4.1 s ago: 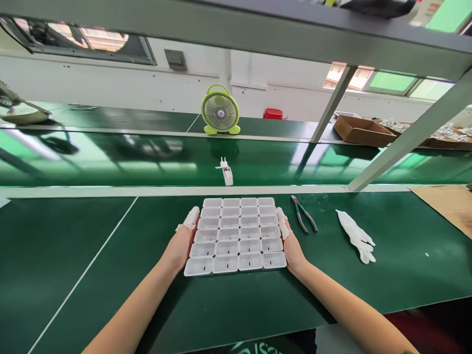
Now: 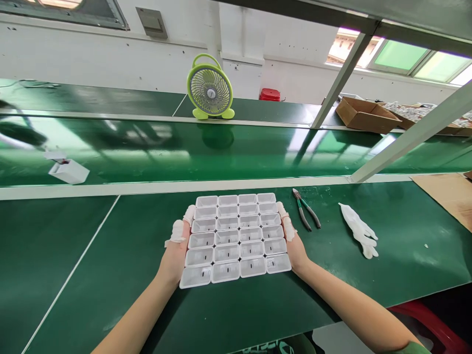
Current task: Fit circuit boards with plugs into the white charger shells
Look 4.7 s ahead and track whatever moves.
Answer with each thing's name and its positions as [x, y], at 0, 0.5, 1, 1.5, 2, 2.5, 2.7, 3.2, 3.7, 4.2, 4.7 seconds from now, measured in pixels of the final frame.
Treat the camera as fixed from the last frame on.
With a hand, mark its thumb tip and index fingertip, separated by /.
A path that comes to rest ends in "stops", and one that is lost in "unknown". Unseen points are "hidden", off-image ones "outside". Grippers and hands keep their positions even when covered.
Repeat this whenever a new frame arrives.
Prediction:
left hand: [186, 214]/[198, 207] [190, 212]/[199, 207] [190, 230]/[191, 201] [228, 276]/[215, 259] [190, 239]/[187, 207] [191, 218]/[196, 208] [189, 224]/[189, 205] [213, 282]/[213, 229] [210, 285]/[207, 221] [195, 224]/[200, 202] [197, 223]/[201, 202]
right hand: [285, 213]/[272, 202] [283, 213]/[273, 202] [287, 227]/[282, 200] [256, 276]/[249, 241] [276, 270]/[282, 222] [287, 220]/[279, 206] [285, 221]/[279, 205] [263, 291]/[261, 236] [263, 288]/[265, 231] [286, 221]/[283, 199] [284, 223]/[280, 201]

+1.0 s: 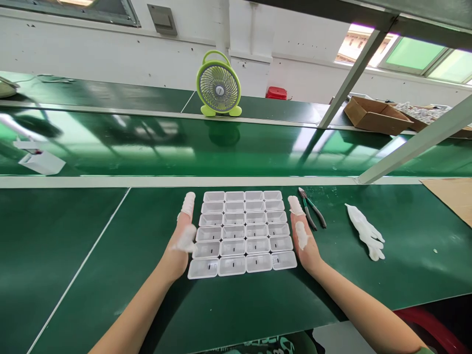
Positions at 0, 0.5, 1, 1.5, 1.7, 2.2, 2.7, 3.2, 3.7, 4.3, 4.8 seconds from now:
left hand: [200, 223]/[200, 196] [234, 270]/[222, 253] [199, 232]/[196, 201] [200, 212]/[204, 203] [199, 217]/[197, 200] [220, 275]/[222, 223] [217, 278]/[216, 215] [204, 218]/[208, 197] [206, 217]/[209, 197] [202, 217]/[207, 195] [201, 217]/[203, 195]
right hand: [295, 224]/[289, 198] [261, 272]/[256, 237] [283, 266]/[291, 219] [294, 219]/[285, 204] [292, 219]/[285, 204] [268, 287]/[269, 232] [268, 284]/[273, 227] [293, 220]/[290, 198] [291, 221]/[287, 199] [285, 220]/[282, 197] [282, 216]/[279, 191]

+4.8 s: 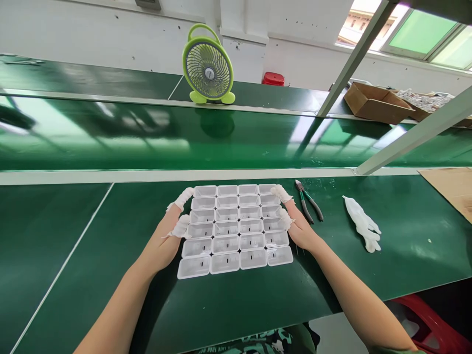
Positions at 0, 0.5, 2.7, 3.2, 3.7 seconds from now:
right hand: [277, 210]/[274, 184] [278, 208]/[273, 186] [268, 218]/[256, 204] [280, 209]/[278, 187] [274, 223]/[279, 189]

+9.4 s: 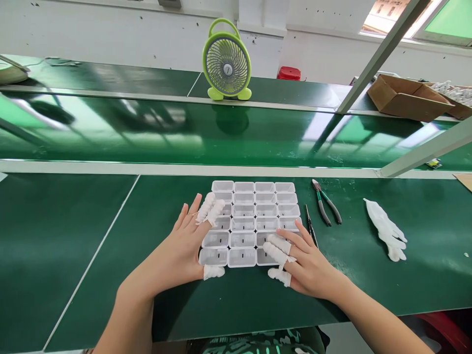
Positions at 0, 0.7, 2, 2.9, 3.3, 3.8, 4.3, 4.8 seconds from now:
left hand: [226, 262]/[226, 208] [216, 217]/[216, 187] unknown
right hand: [275, 267]/[268, 253] [277, 266]/[271, 255] [315, 215]/[308, 194] [303, 211]/[298, 194] [302, 209]/[297, 195] [305, 211]/[300, 193] [301, 214]/[310, 191] [301, 213]/[312, 190]

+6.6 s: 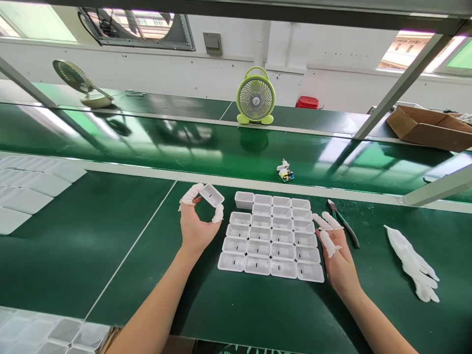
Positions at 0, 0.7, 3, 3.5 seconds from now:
white charger shell: [212, 196] [217, 207] hidden [218, 205]
circuit board with plug: [431, 179] [431, 179] [370, 179] hidden
left hand: [219, 207]/[202, 187] [224, 209]/[213, 204] unknown
right hand: [323, 229]/[324, 212] [326, 229]/[324, 214] [366, 183]/[372, 179] unknown

